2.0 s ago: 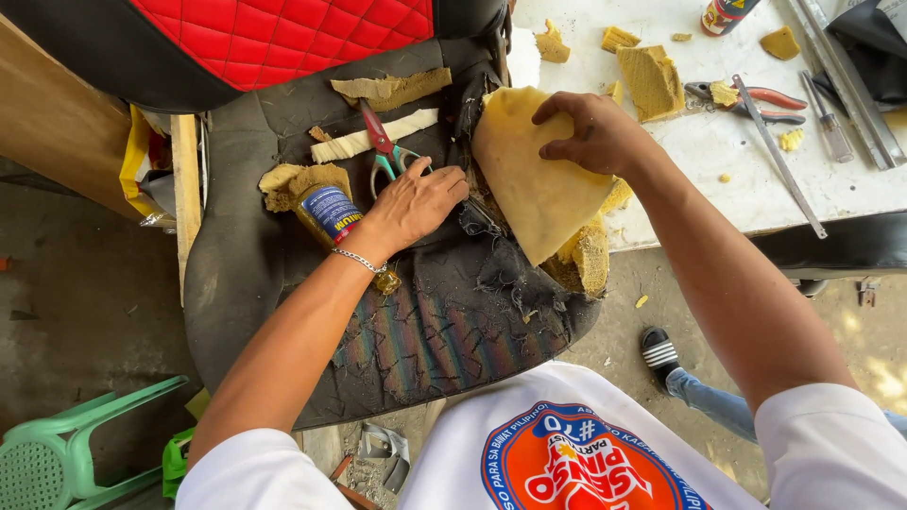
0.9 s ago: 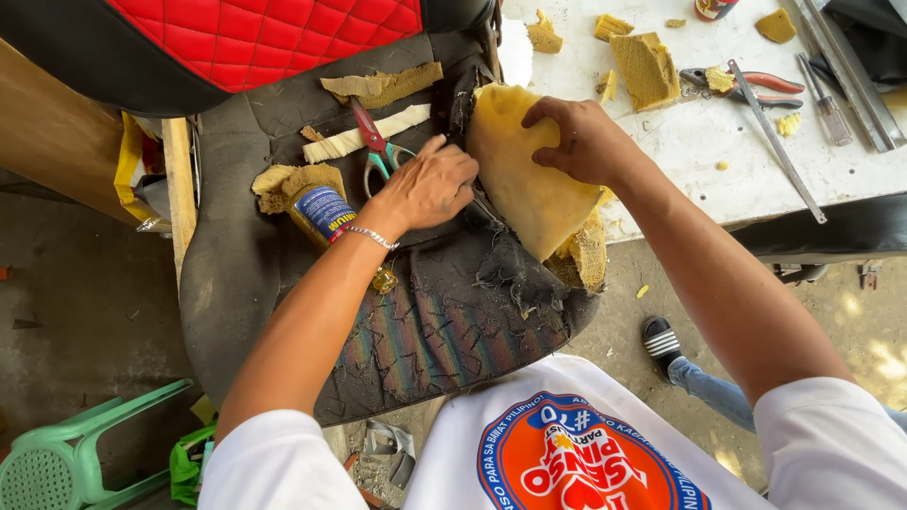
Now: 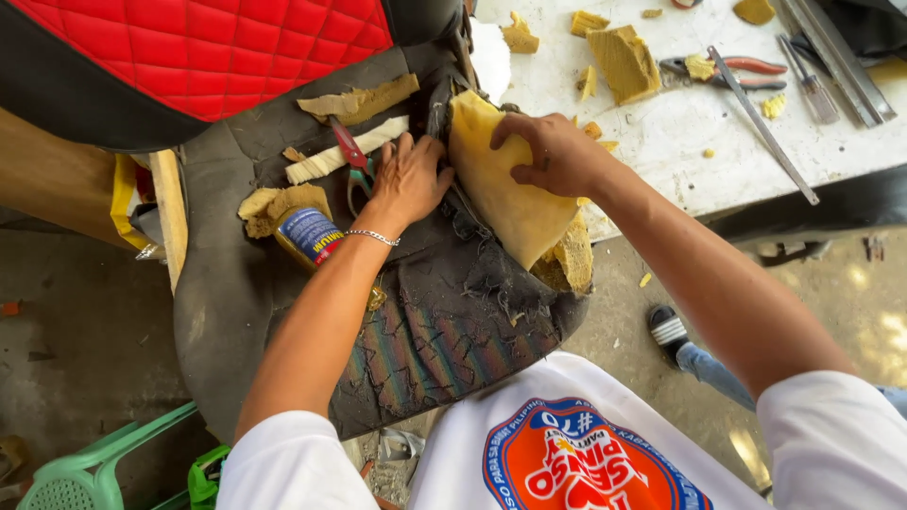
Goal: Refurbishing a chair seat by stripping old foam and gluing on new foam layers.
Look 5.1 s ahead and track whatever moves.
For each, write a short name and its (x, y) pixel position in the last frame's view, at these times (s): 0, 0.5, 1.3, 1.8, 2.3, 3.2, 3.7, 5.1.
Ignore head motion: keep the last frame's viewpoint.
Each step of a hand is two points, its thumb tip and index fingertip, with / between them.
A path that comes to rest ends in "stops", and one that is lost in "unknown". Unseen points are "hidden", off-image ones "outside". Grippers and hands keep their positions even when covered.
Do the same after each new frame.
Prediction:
large yellow foam sheet: (507, 184) (504, 185) (508, 177) (511, 175) (513, 174) (512, 169) (523, 166) (523, 166)
left hand: (448, 170)/(442, 156) (445, 156)/(441, 152) (490, 222)/(453, 164) (506, 251)/(457, 174) (499, 244)/(479, 206) (502, 242)/(471, 230) (486, 136)/(460, 126) (521, 168)/(483, 144)
right hand: (516, 177)/(498, 148) (512, 179)/(494, 149) (540, 205)/(563, 193) (544, 213)/(567, 205) (546, 219)/(570, 207) (549, 194)/(596, 210) (550, 197)/(593, 221) (582, 151)/(549, 149)

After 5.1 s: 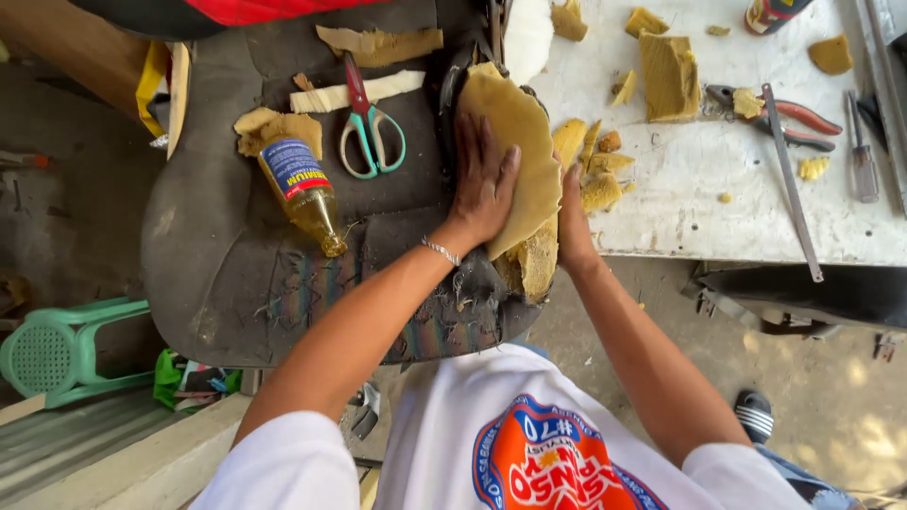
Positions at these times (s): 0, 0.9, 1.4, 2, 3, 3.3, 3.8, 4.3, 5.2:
left hand: (517, 155)/(489, 119) (527, 231)/(493, 184) (495, 233)/(484, 192) (487, 200)/(479, 191) (502, 107)/(471, 84) (519, 148)/(488, 137) (522, 187)/(517, 150) (494, 113)/(466, 101) (428, 319)/(467, 277)
right hand: (567, 152)/(548, 142) (576, 148)/(546, 123) (585, 155)/(552, 133) (509, 234)/(564, 168) (508, 229)/(543, 181) (500, 228)/(528, 179) (505, 220)/(521, 183) (510, 211)/(557, 156) (543, 204)/(614, 145)

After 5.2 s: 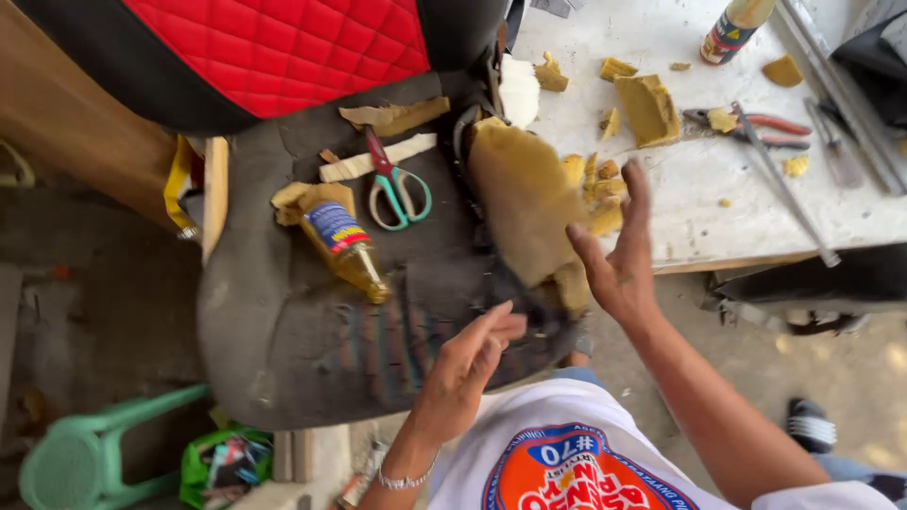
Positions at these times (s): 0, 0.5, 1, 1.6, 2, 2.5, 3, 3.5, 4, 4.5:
large yellow foam sheet: (527, 198) (527, 198) (527, 198) (513, 193) (517, 187) (516, 185) (519, 187) (516, 184) (515, 211) (522, 212)
teal-handled scissors: (388, 177) (379, 182) (596, 393) (638, 387) (622, 331) (605, 297) (600, 292) (591, 253) (591, 241) (586, 248)
left hand: (493, 344)/(514, 307) (275, 435)/(297, 410) (484, 281)/(506, 265) (539, 230)/(554, 225) (564, 225)/(551, 183) (575, 222)/(553, 174) (574, 222)/(553, 171) (575, 224)/(544, 178) (526, 169)/(526, 171) (553, 191)/(525, 154)
right hand: (576, 227)/(629, 168) (397, 201)/(400, 186) (565, 416)/(575, 409) (618, 409)/(639, 390) (606, 347)/(616, 337) (591, 305)/(586, 321) (582, 295)/(603, 323) (576, 258)/(587, 287) (577, 278)/(621, 270) (567, 259)/(582, 278)

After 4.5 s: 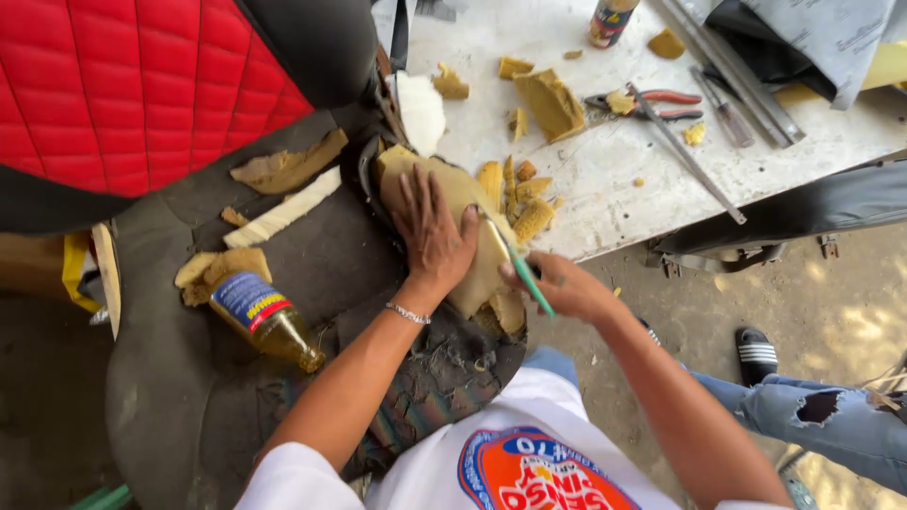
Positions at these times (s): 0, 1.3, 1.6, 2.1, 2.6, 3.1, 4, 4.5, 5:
teal-handled scissors: (516, 262) (499, 212) (484, 195) (483, 191) (491, 180) (571, 180) hidden hidden hidden
left hand: (472, 208)/(437, 173) (479, 202)/(435, 167) (479, 205)/(436, 169) (473, 208)/(436, 176) (474, 206)/(434, 173) (479, 200)/(422, 172) (502, 264)/(449, 227) (444, 174)/(399, 177) (462, 183)/(394, 181)
right hand: (499, 276)/(520, 287) (486, 221)/(512, 252) (473, 206)/(498, 231) (470, 199)/(502, 226) (479, 191)/(508, 218) (461, 182)/(460, 162) (371, 170)/(410, 163) (375, 180)/(416, 149) (371, 172)/(420, 159)

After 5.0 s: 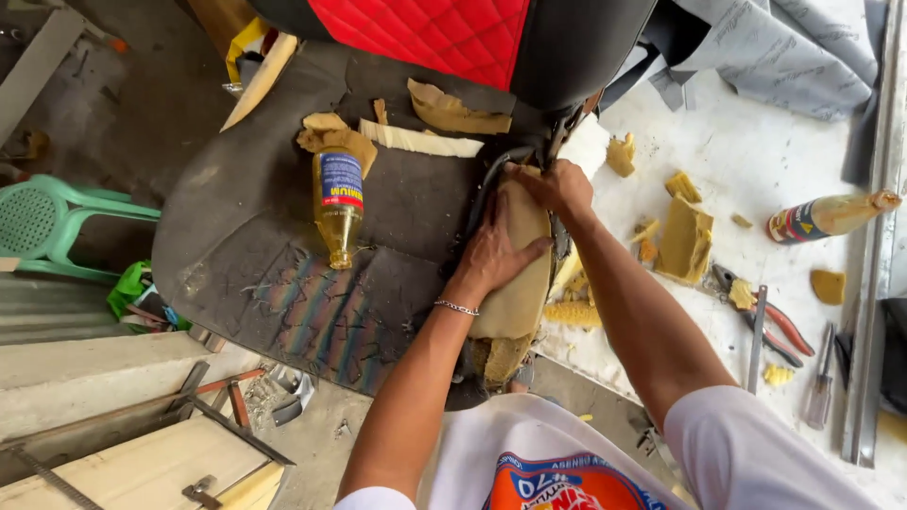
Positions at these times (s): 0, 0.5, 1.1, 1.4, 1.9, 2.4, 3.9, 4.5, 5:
large yellow foam sheet: (517, 248) (517, 244) (521, 245) (525, 240) (526, 234) (515, 245) (516, 256) (520, 265) (492, 309)
teal-handled scissors: hidden hidden hidden hidden hidden (636, 303) (576, 344) (639, 318) (639, 318)
left hand: (556, 241)/(509, 191) (552, 277)/(501, 224) (534, 293)/(494, 255) (532, 297)/(498, 249) (537, 265)/(517, 228) (529, 275)/(518, 234) (550, 315)/(520, 233) (541, 321)/(530, 272) (473, 367)/(479, 334)
right hand: (500, 170)/(542, 191) (508, 171)/(544, 176) (508, 171)/(548, 170) (515, 163)/(552, 178) (516, 180)/(549, 170) (613, 342)/(635, 326) (557, 358)/(558, 361) (543, 294)/(560, 266) (533, 349)/(534, 327)

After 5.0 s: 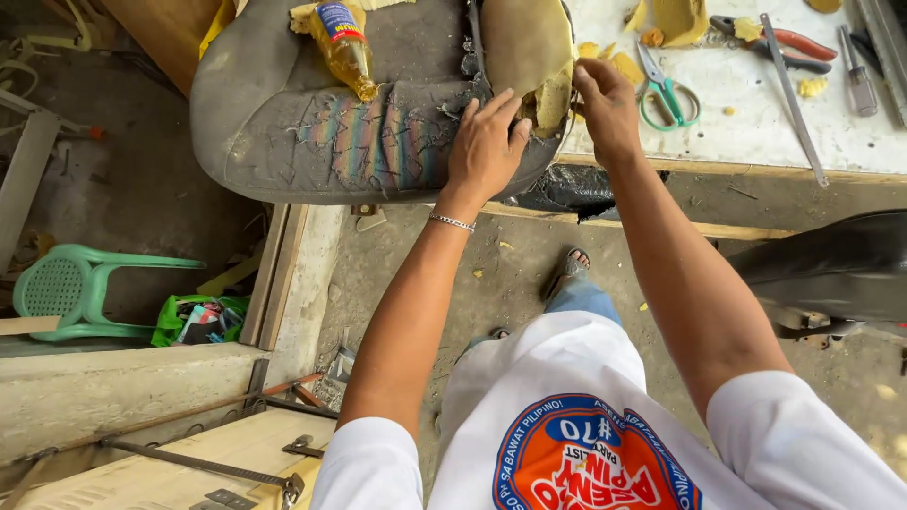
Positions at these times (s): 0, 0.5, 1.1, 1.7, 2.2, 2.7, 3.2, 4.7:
large yellow foam sheet: (524, 42) (526, 3) outside outside outside outside outside (493, 25)
teal-handled scissors: (660, 86) (660, 86) (661, 66) (661, 80) stops
hacksaw blade: (794, 99) (794, 99) (794, 99) (794, 99) (794, 99) (775, 63) (572, 8) outside
left hand: (527, 118)/(520, 96) (590, 57)/(542, 22) outside/(529, 9) (566, 14)/(527, 47) (526, 23)/(500, 28) (527, 32)/outside (530, 14)/(526, 5) outside
right hand: (576, 69)/(569, 65) (592, 33)/(586, 14) (649, 113)/(658, 90) (514, 1)/outside outside (811, 96)/(803, 108) (636, 18)/(619, 25) outside

